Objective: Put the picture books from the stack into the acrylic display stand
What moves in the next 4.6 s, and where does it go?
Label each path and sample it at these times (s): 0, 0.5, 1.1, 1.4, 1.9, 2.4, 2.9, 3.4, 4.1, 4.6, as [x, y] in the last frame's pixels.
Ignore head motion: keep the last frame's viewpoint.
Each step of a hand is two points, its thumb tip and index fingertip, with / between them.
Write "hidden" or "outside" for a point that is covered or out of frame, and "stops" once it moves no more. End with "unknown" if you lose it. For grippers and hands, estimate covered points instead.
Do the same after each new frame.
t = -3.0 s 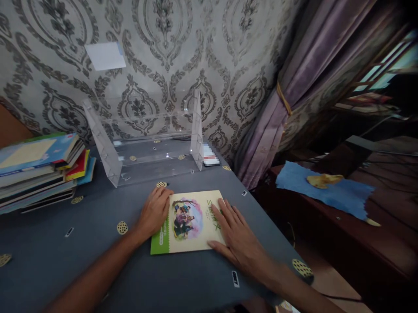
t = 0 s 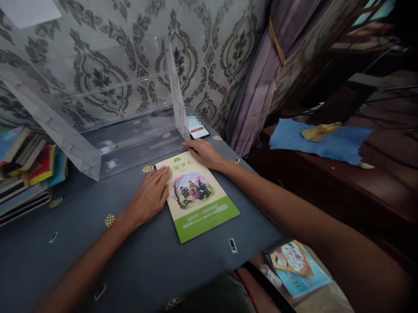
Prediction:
left hand: [167, 185]/[174, 176] [213, 200]/[217, 185] [227, 225]/[237, 213] [227, 223]/[231, 214] [171, 194]/[177, 184] [158, 186]/[165, 181] [162, 182]/[164, 180] [163, 183]/[165, 174] stops
right hand: [190, 149]/[180, 145] [189, 150]/[181, 146] [191, 152]/[185, 149] [196, 159]/[190, 156] [197, 159]/[190, 156] [168, 176]/[153, 171] [166, 173]/[157, 170] [185, 163]/[178, 161] [198, 148]/[192, 145] [200, 153]/[193, 152]

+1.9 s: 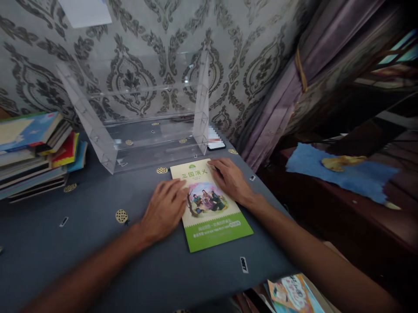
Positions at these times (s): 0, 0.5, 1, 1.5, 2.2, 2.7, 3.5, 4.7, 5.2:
left hand: [185, 199]/[191, 191] [172, 189]/[179, 185] [176, 186]/[178, 184] [177, 187]/[179, 178] [176, 187]/[178, 178] [176, 187]/[179, 178] [177, 187]/[178, 178] [180, 191]/[179, 180] [180, 191]/[179, 180]
right hand: [213, 169]/[206, 165] [182, 180]/[168, 173] [180, 178]/[171, 173] [200, 171]/[193, 168] [215, 158]/[208, 154] [217, 163]/[209, 162] [254, 218]/[241, 216] [207, 287]/[186, 266] [249, 259]/[235, 240]

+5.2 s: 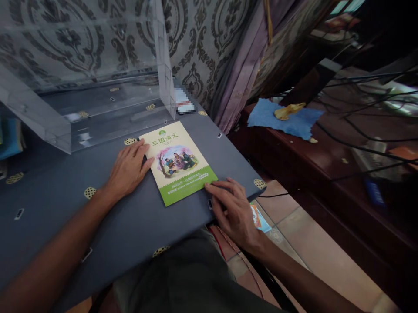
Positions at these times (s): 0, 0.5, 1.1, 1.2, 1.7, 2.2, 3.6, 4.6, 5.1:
cream and green picture book: [176, 162] [177, 163] [174, 163] [169, 163] [167, 164] [166, 165] [146, 160] [148, 156] [146, 155]
left hand: [151, 158]/[150, 148] [152, 157]/[150, 148] [147, 156]/[148, 147] [144, 155]/[147, 147] [146, 159]/[148, 147] [138, 148]/[139, 143] [111, 142]/[118, 141] [110, 140]/[121, 142] [108, 139]/[120, 142]
right hand: [215, 198]/[202, 186] [225, 189]/[215, 180] [220, 192]/[210, 186] [214, 198]/[203, 194] [183, 168]/[180, 153] [180, 162]/[177, 141] [159, 130]/[162, 143] [156, 124]/[156, 137] [157, 128]/[158, 136]

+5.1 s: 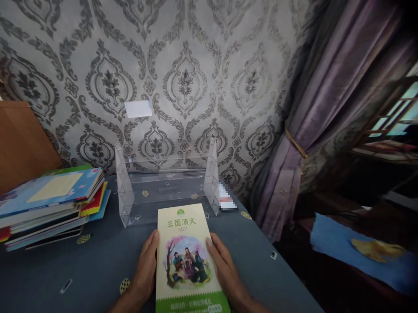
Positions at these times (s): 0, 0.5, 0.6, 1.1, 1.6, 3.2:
cream and green picture book: [187, 259] [189, 255] [189, 254] [190, 255] [192, 253] [192, 172]
left hand: [162, 231]/[166, 230] [163, 232]/[167, 227] [163, 231]/[168, 227] [168, 235]/[169, 228] [172, 230]/[175, 226] [178, 173]/[175, 161]

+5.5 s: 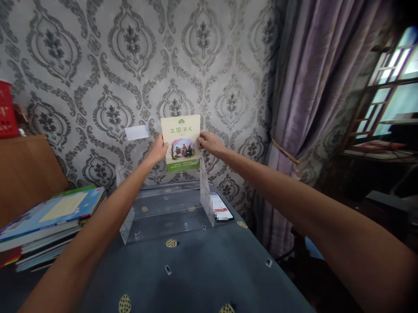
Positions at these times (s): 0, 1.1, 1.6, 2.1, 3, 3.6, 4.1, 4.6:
light blue picture book: [56, 211] [56, 211] [56, 211] [56, 211] [59, 208] [54, 219] [55, 235] [62, 246]
left hand: [169, 145]/[170, 138] [165, 146]/[166, 147] [166, 146]/[168, 149] [169, 147]/[168, 150] [94, 215]/[82, 200] [72, 233]/[76, 216] [75, 258]/[82, 234] [16, 254]/[11, 260]

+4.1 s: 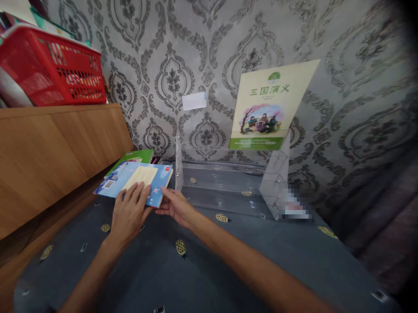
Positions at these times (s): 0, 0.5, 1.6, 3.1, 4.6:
light blue picture book: [136, 182] [139, 191] [225, 256] [248, 278] [277, 295]
left hand: [148, 202]/[152, 187] [115, 187]/[112, 190] [193, 232]/[184, 231] [217, 228]/[223, 220] [145, 201]/[130, 197]
right hand: [158, 186]/[157, 193] [154, 199]/[157, 200] [256, 269]/[256, 266] [281, 241]/[273, 242] [283, 247]/[277, 248]

